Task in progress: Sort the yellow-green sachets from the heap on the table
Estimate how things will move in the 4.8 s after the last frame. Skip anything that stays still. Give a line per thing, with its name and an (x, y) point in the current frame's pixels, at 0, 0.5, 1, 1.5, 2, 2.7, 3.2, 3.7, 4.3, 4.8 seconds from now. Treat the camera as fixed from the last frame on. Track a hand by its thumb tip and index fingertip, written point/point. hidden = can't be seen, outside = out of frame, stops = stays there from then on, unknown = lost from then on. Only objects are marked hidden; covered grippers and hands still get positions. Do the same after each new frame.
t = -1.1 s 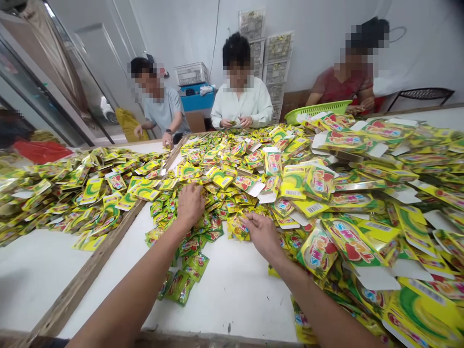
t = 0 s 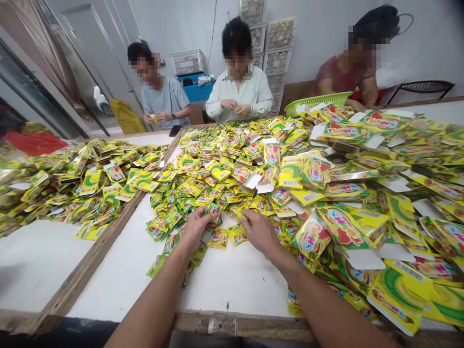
yellow-green printed carton: (245, 176) (245, 176) (245, 176) (245, 176) (249, 173) (229, 228) (229, 236) (232, 233) (225, 239) hidden
small yellow sachet: (239, 233) (236, 220) (239, 228) (240, 225) (246, 215) (259, 205) (246, 214) (242, 218) hidden hidden
left hand: (220, 215)/(213, 215) (235, 222)/(230, 222) (236, 235)/(237, 226) (243, 226)/(236, 220) (238, 176)/(250, 170) (233, 223)/(229, 227) (236, 233)/(233, 229) (236, 225)/(233, 221) (236, 235)/(235, 227) (153, 211)/(150, 212)
right hand: (242, 218)/(239, 221) (237, 216)/(243, 219) (240, 222)/(235, 216) (236, 222)/(237, 222) (246, 217)/(245, 217) (254, 205)/(251, 199) (244, 215)/(246, 214) (245, 214)/(240, 215) (235, 223)/(230, 221) (239, 242)/(229, 233)

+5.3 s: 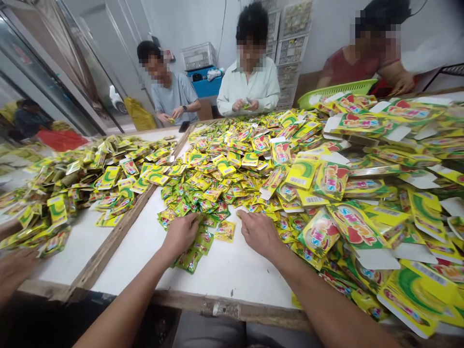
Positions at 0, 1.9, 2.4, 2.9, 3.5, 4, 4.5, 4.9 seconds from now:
yellow-green printed carton: (273, 181) (273, 175) (230, 227) (226, 233) stops
small yellow sachet: hidden hidden (258, 203) (245, 213) (245, 221) (238, 216) hidden hidden
left hand: (198, 221)/(201, 225) (295, 192)/(276, 180) (233, 221)/(226, 226) (228, 222)/(223, 224) (236, 227)/(231, 223) (232, 222)/(230, 220) (232, 222)/(231, 219) (239, 226)/(238, 220)
right hand: (247, 226)/(238, 215) (246, 212)/(245, 211) (259, 199)/(257, 200) (245, 216)/(256, 224) (245, 223)/(255, 231) (241, 219)/(240, 220) (235, 224)/(232, 225) (236, 226)/(233, 216)

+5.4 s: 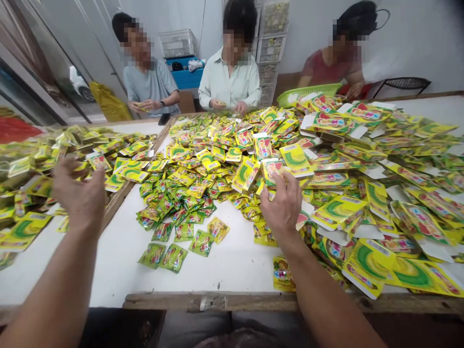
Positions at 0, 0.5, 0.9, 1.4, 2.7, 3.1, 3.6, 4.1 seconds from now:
yellow-green printed carton: (273, 173) (202, 200) (186, 198) (194, 206) (199, 222) (197, 217) (208, 229) (209, 230)
small yellow sachet: (218, 230) (218, 230) (222, 224) (217, 229) (214, 206) hidden hidden hidden
small green sachet: hidden hidden hidden hidden hidden (228, 207) (224, 219) (221, 218)
left hand: (106, 166)/(78, 157) (204, 203)/(204, 202) (182, 196)/(182, 202) (193, 202)/(192, 204) (205, 216)/(205, 212) (201, 212)/(197, 206) (214, 225)/(217, 217) (214, 224)/(216, 218)
right hand: (268, 188)/(271, 174) (212, 221)/(209, 208) (221, 222)/(224, 219) (222, 228)/(218, 229) (227, 212)/(226, 203) (233, 207)/(225, 202) (224, 210)/(221, 214) (224, 207)/(221, 209)

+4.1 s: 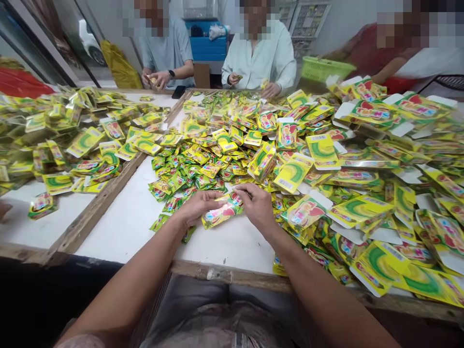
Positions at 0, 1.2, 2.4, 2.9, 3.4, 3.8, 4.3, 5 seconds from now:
yellow-green printed carton: (294, 172) (294, 172) (303, 164) (198, 182) (202, 189) (221, 201) (223, 210) (226, 216)
small green sachet: hidden hidden hidden hidden (235, 181) (252, 187) (243, 191) (241, 205)
right hand: (239, 190)/(235, 191) (238, 197)/(238, 188) (285, 179)/(284, 163) (216, 205)/(212, 187) (238, 180)/(238, 178) (254, 182)/(260, 181) (244, 189)/(252, 190) (238, 203)/(247, 206)

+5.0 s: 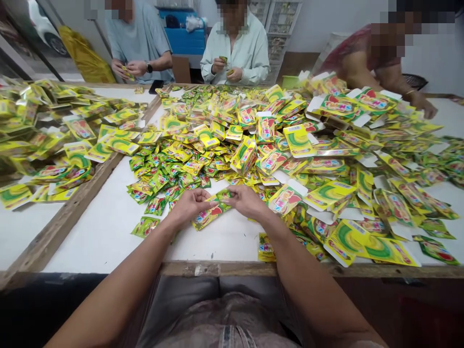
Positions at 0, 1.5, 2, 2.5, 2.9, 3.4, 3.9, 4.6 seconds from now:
yellow-green printed carton: (210, 212) (196, 201) (200, 207) (203, 211) (202, 209) (202, 209) (200, 209) hidden
small yellow sachet: hidden (230, 198) (218, 190) (222, 193) (218, 189) (218, 195) hidden hidden
left hand: (220, 206)/(212, 202) (205, 193)/(197, 192) (211, 196)/(206, 194) (214, 202)/(214, 193) (211, 196)/(210, 192) (209, 195)/(209, 191) (210, 192)/(211, 188) unknown
right hand: (221, 197)/(231, 200) (229, 197)/(237, 190) (225, 184)/(234, 188) (220, 193)/(223, 192) (215, 192)/(219, 190) (220, 192)/(224, 194) (204, 202)/(208, 208) (233, 166)/(241, 154)

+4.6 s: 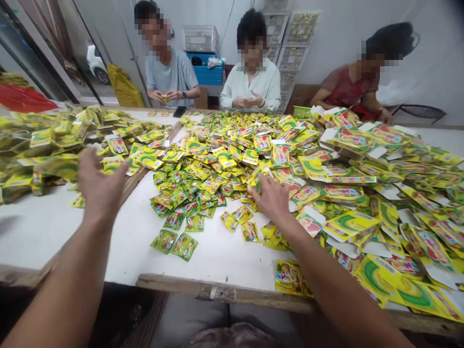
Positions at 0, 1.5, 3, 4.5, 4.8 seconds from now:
yellow-green printed carton: (261, 180) (217, 225) (211, 222) (212, 225) (214, 224)
right hand: (251, 187)/(258, 176) (234, 209)/(235, 207) (231, 212)/(236, 210) (228, 213)/(235, 217) (228, 214)/(235, 219)

